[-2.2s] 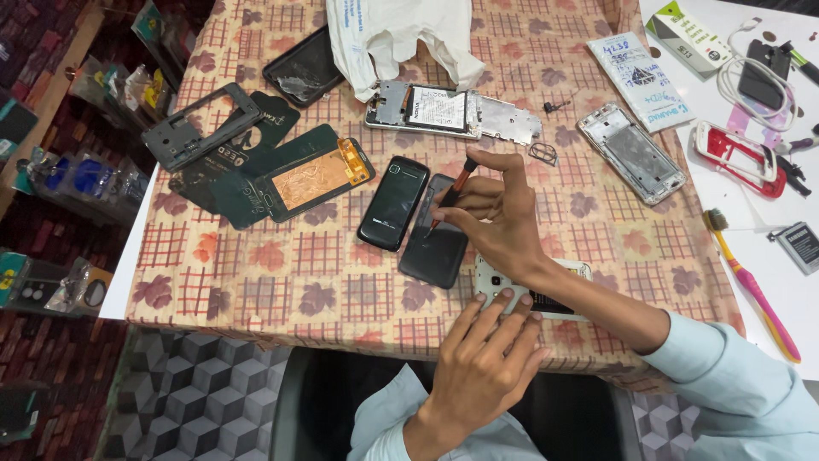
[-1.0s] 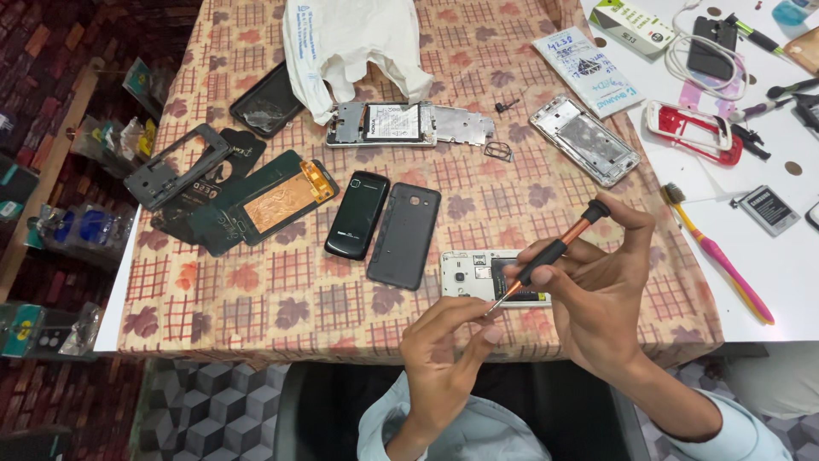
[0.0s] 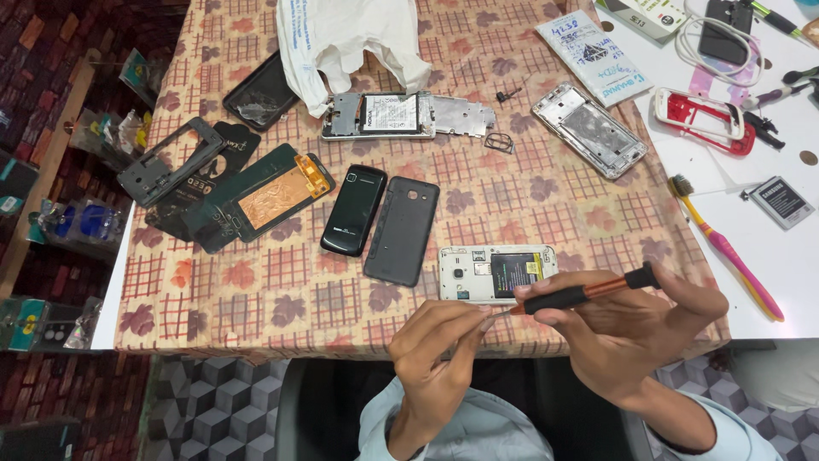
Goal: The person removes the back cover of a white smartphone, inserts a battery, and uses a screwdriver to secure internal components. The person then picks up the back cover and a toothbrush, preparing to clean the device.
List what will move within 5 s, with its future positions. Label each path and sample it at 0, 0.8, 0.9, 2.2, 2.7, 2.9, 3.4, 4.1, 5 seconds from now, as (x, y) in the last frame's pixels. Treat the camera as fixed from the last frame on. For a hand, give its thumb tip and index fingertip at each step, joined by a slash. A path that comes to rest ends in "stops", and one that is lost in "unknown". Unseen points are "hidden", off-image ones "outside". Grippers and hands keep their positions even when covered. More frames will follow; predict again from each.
black and orange screwdriver: (576, 295) (578, 310) (575, 308) (576, 312) (574, 313) (573, 317) (570, 316) (593, 300) (589, 323)
left hand: (485, 321)/(481, 311) (481, 320)/(482, 306) (482, 318)/(481, 306) (481, 316)/(482, 306) (481, 317)/(483, 305) (481, 317)/(483, 305) (487, 318)/(484, 304) (486, 336)/(482, 326) (483, 340)/(469, 328)
right hand: (544, 301)/(647, 266) (545, 316)/(595, 289) (544, 313)/(611, 291) (554, 330)/(563, 299) (561, 330)/(571, 300) (560, 337)/(564, 303) (550, 335)/(563, 305) (560, 306)/(658, 270) (561, 320)/(663, 297)

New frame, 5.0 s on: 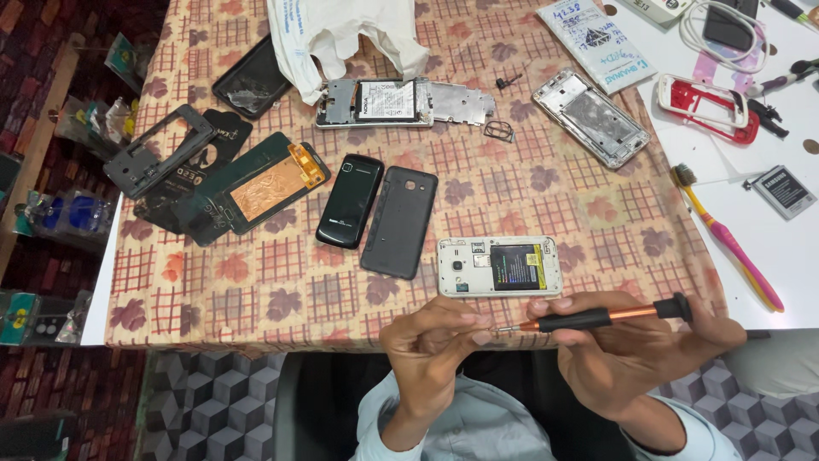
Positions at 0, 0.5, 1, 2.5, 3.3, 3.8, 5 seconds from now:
black and orange screwdriver: (594, 318) (591, 316) (581, 314) (476, 271) (462, 271) (453, 273) (460, 278)
left hand: (484, 335)/(471, 323) (486, 333)/(473, 324) (494, 337)/(480, 314) (513, 342)/(512, 317) (502, 347)/(505, 317) stops
right hand: (565, 314)/(671, 291) (562, 315)/(663, 301) (555, 311)/(655, 293) (472, 294)/(482, 243) (449, 300)/(463, 260) (442, 295)/(441, 255) (450, 304)/(457, 267)

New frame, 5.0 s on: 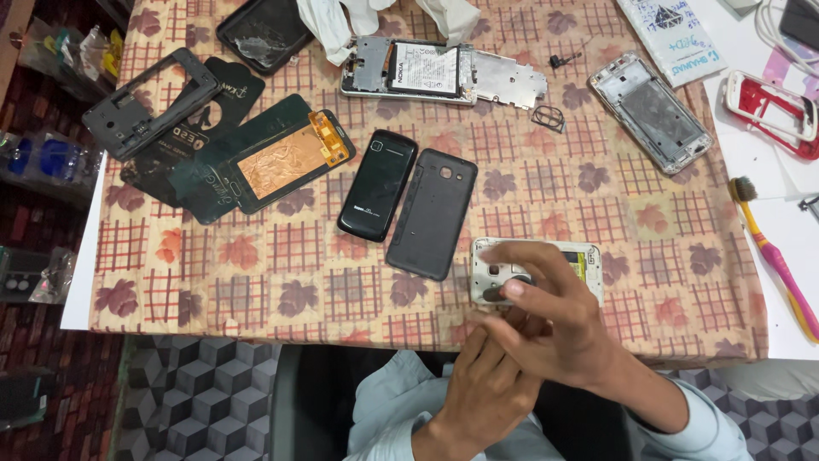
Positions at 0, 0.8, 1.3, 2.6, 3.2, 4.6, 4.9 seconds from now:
black and orange screwdriver: (504, 292) (497, 292) (505, 293) (498, 296) (591, 231) (435, 170) (459, 165)
left hand: (533, 360)/(539, 331) (540, 361)/(543, 329) (542, 355)/(544, 330) (539, 357)/(543, 329) (554, 355)/(548, 317) outside (454, 444)/(454, 428)
right hand: (485, 315)/(510, 287) (497, 313)/(517, 284) (476, 306)/(501, 271) (496, 301)/(513, 277) (552, 247)/(649, 197) (433, 181)/(453, 116) (449, 179)/(485, 111)

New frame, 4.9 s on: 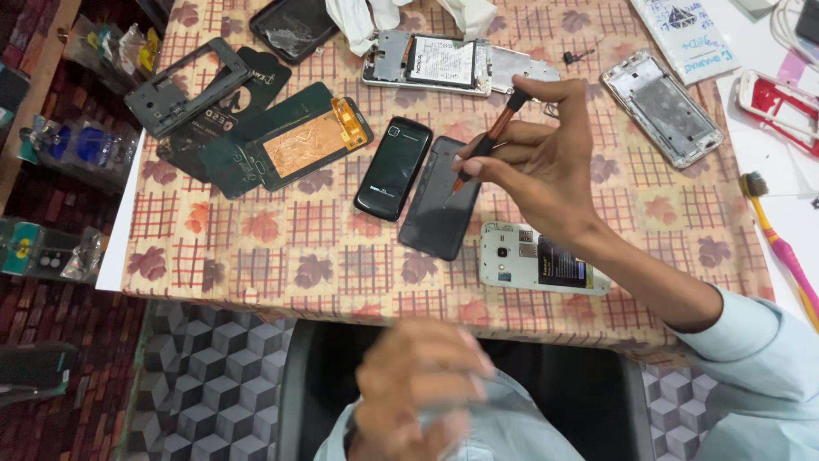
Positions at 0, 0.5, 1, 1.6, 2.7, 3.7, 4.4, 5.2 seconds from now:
black and orange screwdriver: (486, 143) (537, 199) (559, 221) (593, 252) (601, 264) (633, 262) (608, 270) (597, 278)
left hand: (469, 394)/(469, 380) (475, 284)/(449, 245) (492, 296)/(485, 282) (489, 291)/(492, 280) (501, 295)/(501, 283) (513, 293)/(514, 274) stops
right hand: (475, 157)/(515, 91) (524, 217)/(584, 138) (542, 238)/(610, 163) (562, 267)/(665, 208) (568, 277)/(678, 232) (618, 265)/(698, 240) (598, 281)/(664, 248) (567, 290)/(628, 263)

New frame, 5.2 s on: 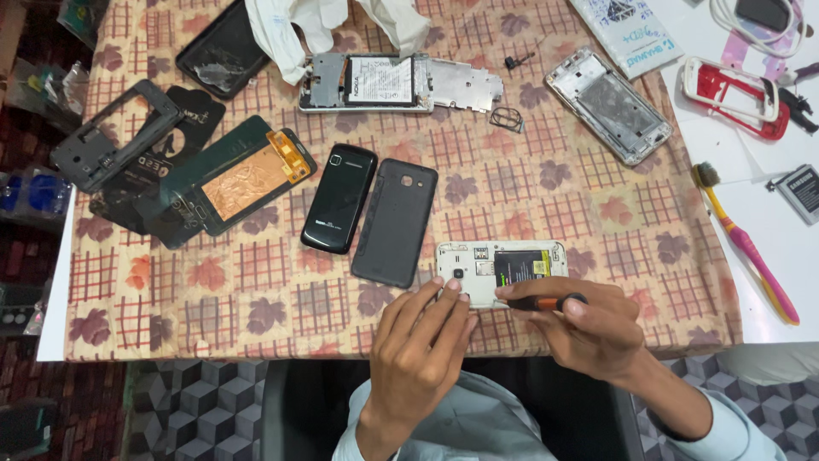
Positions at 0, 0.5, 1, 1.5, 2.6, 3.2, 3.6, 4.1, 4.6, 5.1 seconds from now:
black and orange screwdriver: (540, 302) (542, 293) (523, 295) (520, 301) (524, 296) (522, 301) (520, 299) (528, 302) (532, 300) (524, 301)
right hand: (519, 312)/(560, 292) (500, 303)/(570, 260) (503, 327)/(541, 291) (504, 311)/(533, 295) (504, 313)/(540, 281) (485, 331)/(542, 293) (492, 325)/(533, 289) (517, 326)/(553, 302) (511, 311)/(545, 284) (488, 314)/(534, 283)

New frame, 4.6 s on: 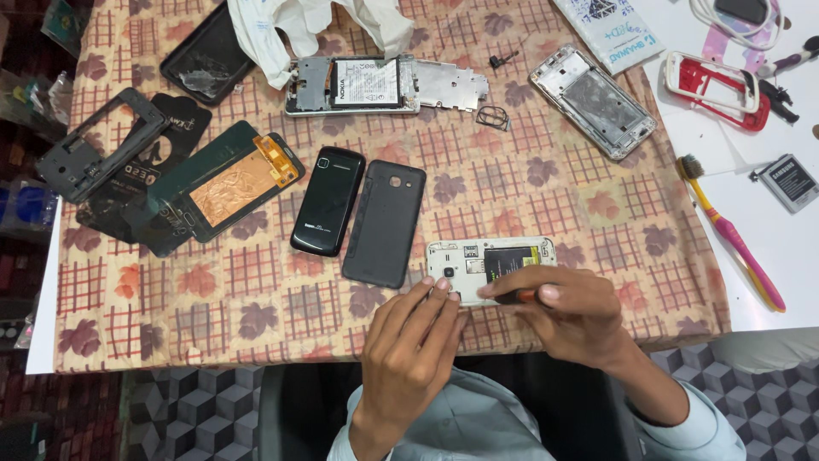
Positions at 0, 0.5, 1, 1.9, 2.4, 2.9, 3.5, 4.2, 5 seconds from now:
black and orange screwdriver: (522, 296) (515, 296) (513, 287) (517, 288) (615, 217) (543, 237) (583, 205) (563, 237) (570, 237)
white smartphone with exposed black and yellow battery: (491, 270) (491, 270) (491, 270) (491, 270) (491, 270) (497, 281) (514, 212) (503, 232) (506, 232)
left hand: (457, 318)/(453, 296) (456, 314)/(452, 294) (453, 318)/(451, 294) (453, 313)/(449, 293) (451, 317)/(448, 295) (449, 313)/(454, 284) (469, 263)/(389, 189) (476, 211)/(462, 156) (474, 211)/(463, 156)
right hand: (503, 307)/(535, 279) (480, 310)/(524, 278) (493, 321)/(525, 276) (498, 299)/(536, 261) (593, 243)/(625, 177) (539, 315)/(526, 222) (526, 234)/(530, 210) (509, 252)/(509, 232) (518, 252)/(519, 236)

